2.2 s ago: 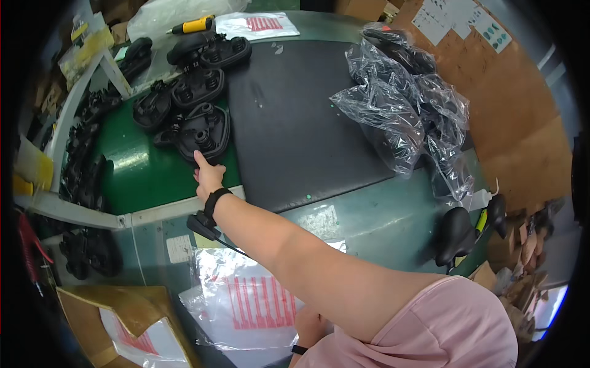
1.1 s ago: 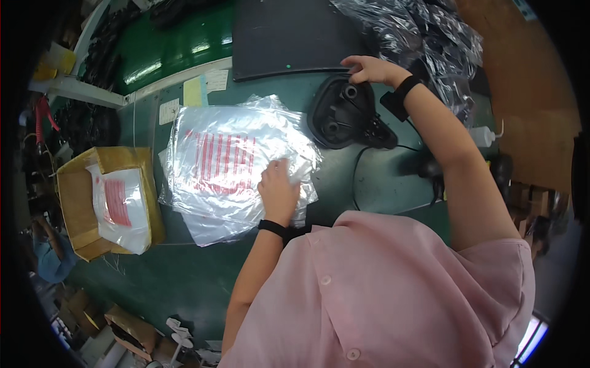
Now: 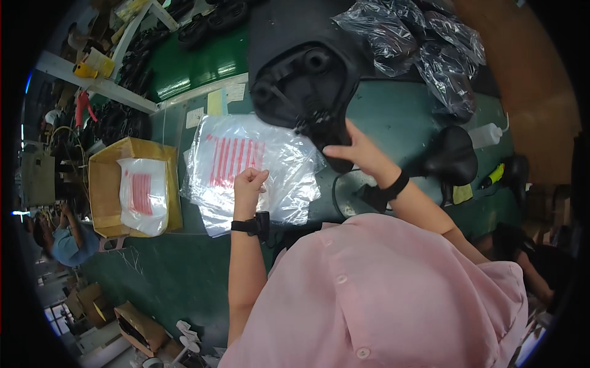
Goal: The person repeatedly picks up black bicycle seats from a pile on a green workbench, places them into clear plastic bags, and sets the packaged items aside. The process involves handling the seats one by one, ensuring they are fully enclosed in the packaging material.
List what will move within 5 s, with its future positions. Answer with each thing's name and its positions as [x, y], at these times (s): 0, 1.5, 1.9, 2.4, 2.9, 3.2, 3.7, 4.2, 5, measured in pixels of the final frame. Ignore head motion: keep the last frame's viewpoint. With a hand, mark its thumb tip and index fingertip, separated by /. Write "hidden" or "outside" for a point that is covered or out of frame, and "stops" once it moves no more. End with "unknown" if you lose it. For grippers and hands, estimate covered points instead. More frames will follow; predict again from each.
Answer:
black bicycle seat: [304, 92] [249, 153] [269, 121] [352, 10] hidden hidden hidden hidden hidden
black bicycle seat: [228, 14] [228, 14] [228, 14] [228, 14] [228, 14] [230, 15] [320, 90] [317, 101] [331, 110]
clear plastic bag with red print: [247, 164] [240, 152] [274, 125] [349, 19] hidden hidden hidden hidden hidden
left hand: [266, 173]/[265, 176] [262, 192]/[268, 178] [359, 195]/[362, 189] [277, 181]/[276, 159] [277, 194]/[279, 180] [280, 196]/[281, 184] [265, 178]/[269, 166] [302, 189]/[290, 162] [291, 183]/[287, 187]
right hand: [326, 151]/[323, 119] [287, 181]/[280, 165] [299, 148]/[301, 129] [365, 28]/[358, 31] [233, 24]/[239, 30] [239, 22]/[239, 27] [333, 65]/[321, 65] [354, 125]/[357, 125] [340, 147]/[335, 142]

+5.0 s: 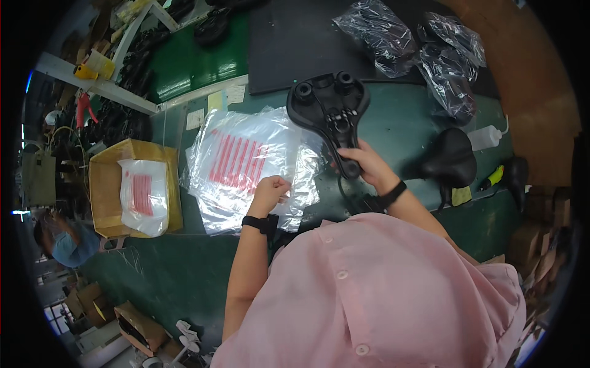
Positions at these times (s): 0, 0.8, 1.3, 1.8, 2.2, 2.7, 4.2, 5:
black bicycle seat: [330, 112] [286, 125] [268, 159] [331, 51] hidden hidden hidden hidden
black bicycle seat: [212, 29] [212, 29] [212, 29] [212, 29] [231, 46] [283, 60] [299, 122] [260, 175]
clear plastic bag with red print: [244, 161] [256, 174] [261, 156] [334, 65] hidden hidden hidden hidden
left hand: [290, 184]/[286, 188] [225, 183]/[230, 185] [247, 191]/[249, 181] [312, 187]/[315, 164] [270, 190]/[270, 179] [254, 181]/[252, 170] [278, 173]/[278, 176] [229, 180]/[235, 175]
right hand: [339, 149]/[334, 144] [315, 166]/[314, 138] [303, 186]/[298, 171] [351, 76]/[348, 71] [237, 48]/[239, 57] [293, 44]/[293, 46] [323, 159]/[315, 145] [312, 190]/[296, 165]

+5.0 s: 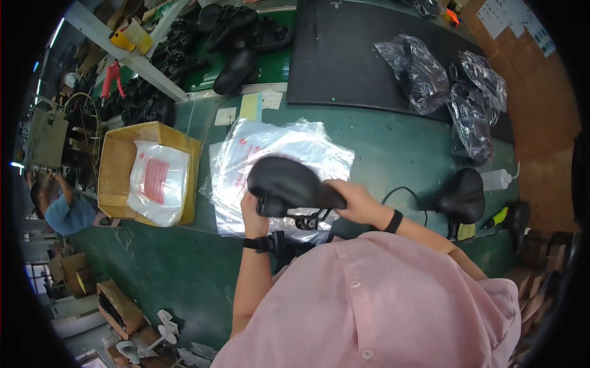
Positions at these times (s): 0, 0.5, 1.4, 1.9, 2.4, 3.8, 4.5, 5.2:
black bicycle seat: [235, 72] [235, 72] [235, 72] [247, 69] [364, 197] [379, 199] [316, 156] [262, 177]
clear plastic bag with red print: [277, 166] [290, 183] hidden hidden hidden hidden hidden hidden
left hand: [255, 186]/[260, 181] [289, 231]/[294, 227] [298, 202]/[299, 192] [285, 130]/[266, 102] [329, 163]/[328, 139] [305, 182]/[293, 188] [226, 173]/[230, 175] [244, 194]/[249, 187]
right hand: [336, 208]/[327, 183] [330, 214]/[324, 197] [294, 55]/[310, 55] [287, 110]/[300, 85] [383, 222]/[356, 194] [376, 221]/[369, 215] [318, 181]/[321, 170] [288, 206]/[291, 187]

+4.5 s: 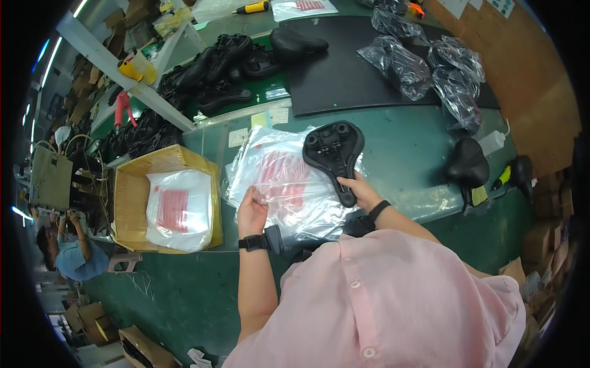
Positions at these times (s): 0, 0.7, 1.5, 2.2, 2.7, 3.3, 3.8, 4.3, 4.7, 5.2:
black bicycle seat: [335, 155] [290, 184] [438, 138] [466, 47] hidden hidden hidden hidden hidden hidden
black bicycle seat: [295, 43] [295, 43] [295, 43] [295, 43] [295, 43] [295, 43] [294, 45] [346, 55] [397, 148] [399, 149]
clear plastic bag with red print: [286, 179] [290, 169] [443, 140] [467, 44] hidden hidden hidden hidden hidden hidden
clear plastic bag with red print: hidden hidden [306, 166] [306, 166] [306, 166] [306, 166] [306, 166] [306, 166] [306, 166] [290, 177]
bicycle seat in clear bag: [401, 69] [401, 69] [401, 69] [406, 66] [403, 38] [394, 30] stops
bicycle seat in clear bag: [458, 101] [458, 101] [458, 101] [447, 115] [442, 89] [456, 59] stops
left hand: [252, 187]/[256, 188] [279, 197]/[282, 191] [451, 209]/[463, 204] [409, 99]/[409, 72] [404, 55]/[408, 39] [333, 74]/[326, 62] [347, 91]/[326, 78] [348, 120]/[347, 106] [345, 209]/[327, 187] [328, 200]/[323, 204]
right hand: [339, 180]/[339, 170] [318, 207]/[316, 190] [437, 158]/[439, 159] [440, 106]/[442, 89] [444, 59]/[448, 52] [393, 57]/[386, 46] [316, 56]/[301, 36] [364, 64]/[358, 69] [406, 173]/[394, 175] [399, 169]/[389, 171]

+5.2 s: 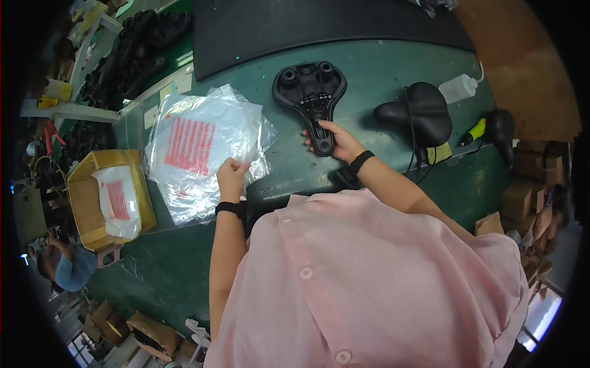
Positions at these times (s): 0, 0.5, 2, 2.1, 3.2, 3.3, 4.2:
black bicycle seat: [311, 98] [287, 101] [218, 130] [228, 108] hidden hidden hidden
clear plastic bag with red print: [203, 145] [203, 145] [209, 131] [222, 103] hidden hidden hidden
left hand: [244, 165]/[239, 169] [237, 161]/[233, 168] [253, 191]/[264, 183] [238, 193]/[245, 181] [262, 173]/[267, 163] [260, 174]/[265, 164] [152, 98]/[145, 96]
right hand: [321, 121]/[309, 124] [303, 143]/[294, 136] [258, 154]/[252, 138] [255, 139]/[252, 130] [511, 246]/[510, 248] [506, 268]/[507, 268] [233, 146]/[229, 147]

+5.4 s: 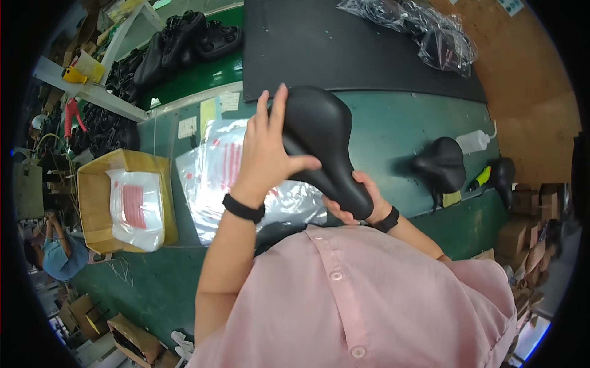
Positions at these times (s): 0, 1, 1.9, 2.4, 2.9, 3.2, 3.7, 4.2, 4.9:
black bicycle seat: [320, 143] [358, 170] [271, 142] [279, 145] [277, 143] [281, 137] [253, 173] [267, 155] hidden
clear plastic bag with red print: [235, 170] [234, 169] [231, 173] [232, 174] [224, 180] [234, 182] [235, 182] [265, 156] hidden
left hand: [315, 162]/[287, 90] [293, 174]/[281, 161] [254, 180]/[252, 183] [254, 184]/[254, 183] [276, 188]/[273, 188] [220, 184]/[223, 187] [223, 186]/[235, 190] [304, 221]/[311, 207] [173, 77]/[159, 68]
right hand: [356, 168]/[324, 187] [364, 198]/[363, 185] [280, 169]/[281, 158] [289, 166]/[285, 164] [290, 177]/[282, 171] [292, 170]/[290, 152] [296, 181]/[286, 157] [290, 182]/[291, 172] [297, 11]/outside

